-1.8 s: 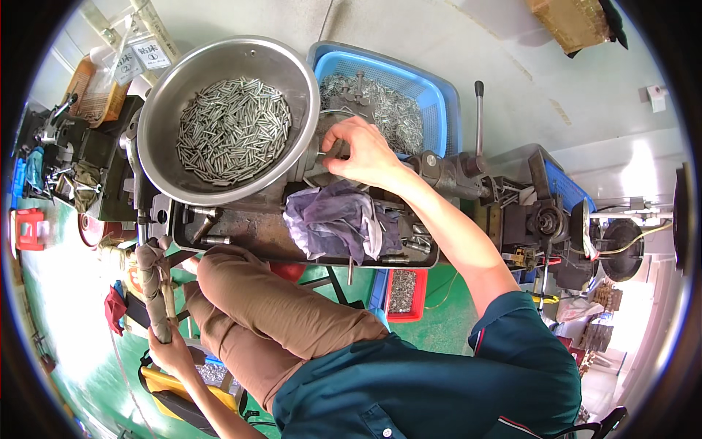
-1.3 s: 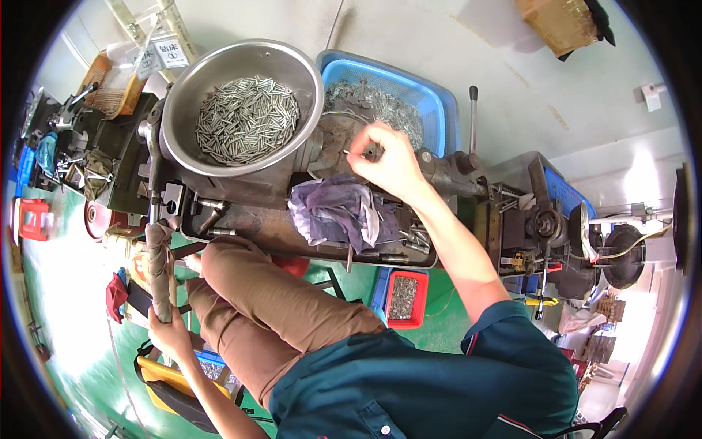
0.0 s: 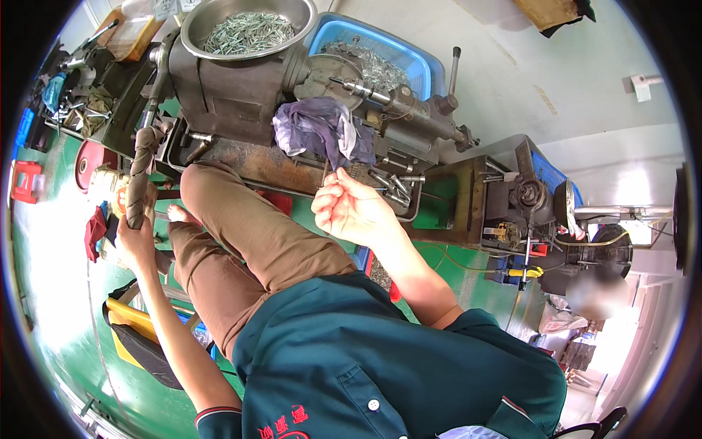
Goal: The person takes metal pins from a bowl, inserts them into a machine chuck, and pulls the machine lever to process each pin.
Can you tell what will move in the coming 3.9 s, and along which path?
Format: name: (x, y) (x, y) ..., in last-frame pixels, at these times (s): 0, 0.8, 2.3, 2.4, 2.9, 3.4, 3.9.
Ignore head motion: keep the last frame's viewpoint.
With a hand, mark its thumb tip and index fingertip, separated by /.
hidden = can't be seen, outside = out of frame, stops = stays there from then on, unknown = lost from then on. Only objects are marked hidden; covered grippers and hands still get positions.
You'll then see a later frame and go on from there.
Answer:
cloth-wrapped lever: (139, 176) (129, 197) (129, 197) (129, 197) (129, 197) (129, 197) (136, 194)
small metal pin: (335, 176) (314, 207) (307, 214) (306, 214) (330, 199) (305, 188) hidden
left hand: (141, 213)/(133, 218) (315, 219)/(311, 209) (303, 220)/(303, 212) (303, 222)/(302, 213) (259, 220)/(259, 212) (227, 227)/(227, 222) (146, 216)/(129, 212)
right hand: (341, 167)/(339, 179) (326, 191)/(314, 203) (317, 213)/(311, 219) (317, 213)/(310, 218) (336, 199)/(333, 203) (310, 187)/(307, 187) (292, 49)/(295, 47)

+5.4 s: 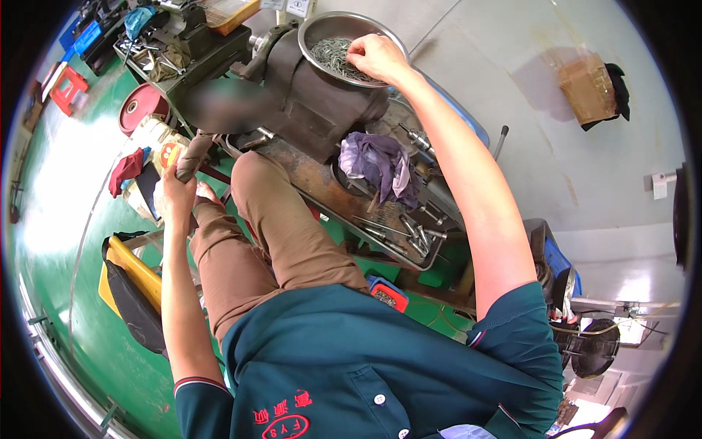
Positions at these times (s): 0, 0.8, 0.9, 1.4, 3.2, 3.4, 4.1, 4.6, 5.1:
cloth-wrapped lever: (194, 154) (197, 148) (199, 145) stops
small metal pin: hidden (390, 97) (389, 100) (388, 113) stops
right hand: (348, 56)/(349, 55) (398, 94)/(400, 98) (393, 102)/(395, 106) (391, 117)/(395, 121) (388, 121)/(388, 125) stops

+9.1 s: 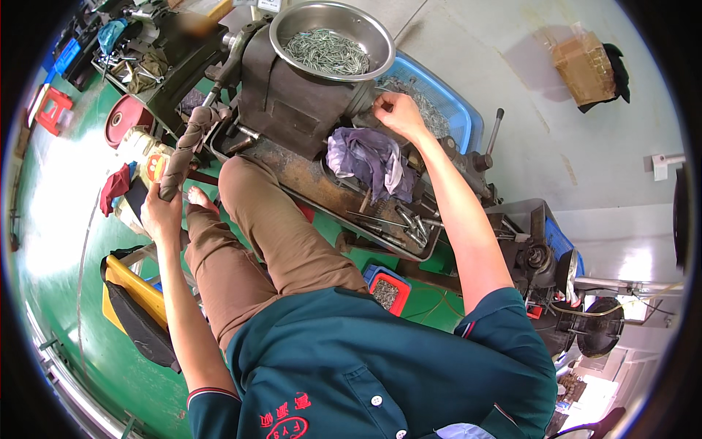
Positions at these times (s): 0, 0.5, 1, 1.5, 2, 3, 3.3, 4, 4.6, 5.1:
cloth-wrapped lever: (183, 154) (183, 154) (183, 154) (183, 153) (183, 153) (183, 154) (183, 154) (182, 154) (152, 132) (152, 142)
steel lever with black grip: (495, 131) (495, 131) (495, 131) (495, 131) (495, 131) (495, 131) (495, 131) (495, 131) (495, 131) (503, 182)
left hand: (175, 188)/(164, 186) (175, 187)/(164, 186) (173, 187)/(165, 188) (174, 187)/(164, 186) (175, 188)/(164, 186) (174, 187)/(165, 187) (174, 188)/(165, 186) (174, 189)/(165, 186) (133, 164)/(128, 161) (135, 175)/(127, 167)
right hand: (378, 110)/(378, 109) (378, 111)/(379, 109) (378, 111)/(379, 110) (376, 112)/(378, 110) (376, 114)/(377, 112) (375, 115)/(377, 112) (374, 115)/(377, 114) (379, 109)/(376, 107) (421, 104)/(424, 103) (506, 185)/(510, 190)

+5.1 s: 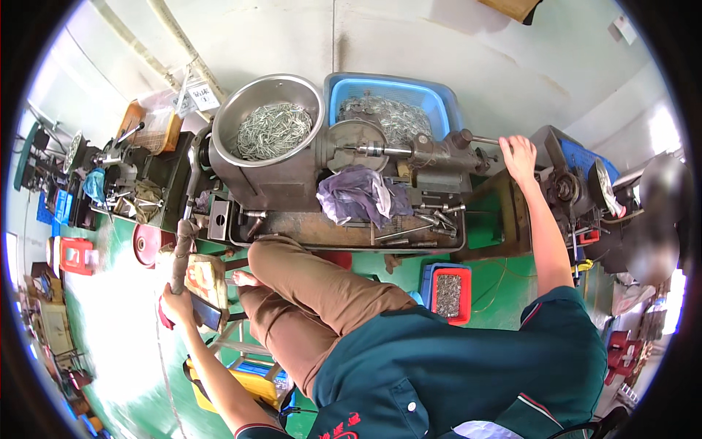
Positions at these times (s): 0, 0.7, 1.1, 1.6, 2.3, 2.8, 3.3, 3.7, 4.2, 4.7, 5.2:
cloth-wrapped lever: (181, 257) (178, 253) (173, 245) hidden hidden (177, 256) (189, 262) (209, 265) (210, 263) (209, 263) (204, 267)
steel lever with black grip: (494, 142) (499, 157) (500, 159) (509, 162) (505, 156) (479, 109) (464, 98) stops
left hand: (180, 288)/(170, 284) (180, 282)/(166, 280) (178, 279)/(171, 287) (189, 292)/(176, 279) (334, 175)/(329, 163) (182, 284)/(172, 285) (198, 291)/(188, 291) (219, 297)/(211, 300) (219, 294)/(213, 300) (219, 295)/(211, 300) (214, 299)/(207, 306)
right hand: (500, 142)/(507, 143) (503, 165)/(514, 179) (497, 169)/(508, 182) (506, 172)/(515, 186) (485, 146)/(492, 160) (452, 90)/(455, 89) (347, 146)/(349, 142) (342, 152)/(340, 148) (322, 96)/(327, 91) (279, 136)/(279, 131) (337, 124)/(333, 118)

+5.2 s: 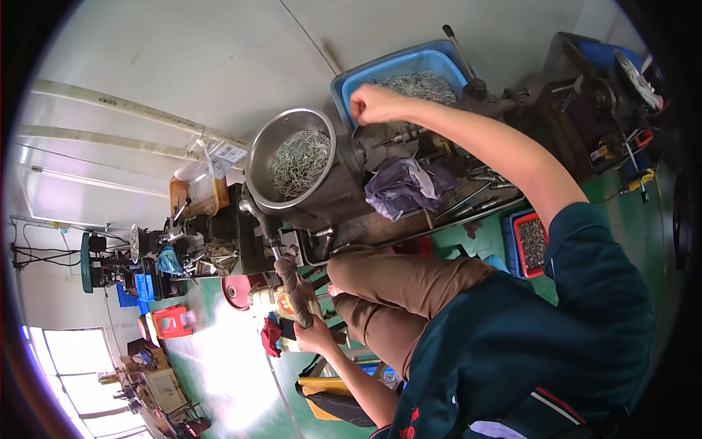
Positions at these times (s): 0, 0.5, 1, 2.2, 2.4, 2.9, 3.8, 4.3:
cloth-wrapped lever: (294, 291) (297, 286) (297, 284) (276, 290) (268, 288) stops
steel lever with black grip: (458, 50) (458, 50) (458, 50) (458, 50) (458, 50) (505, 65) (526, 95) (523, 97)
small metal pin: (355, 131) (371, 146) stops
left hand: (309, 316)/(305, 323) (312, 310)/(307, 317) (312, 308)/(307, 316) (288, 313)/(284, 319) (276, 315)/(270, 317) stops
right hand: (363, 124)/(357, 119) (383, 148)/(376, 145) (382, 145)/(376, 141) (375, 148)/(372, 140) (370, 131)/(374, 123) (495, 54)/(506, 55) (532, 99)/(554, 108) (529, 101)/(551, 109)

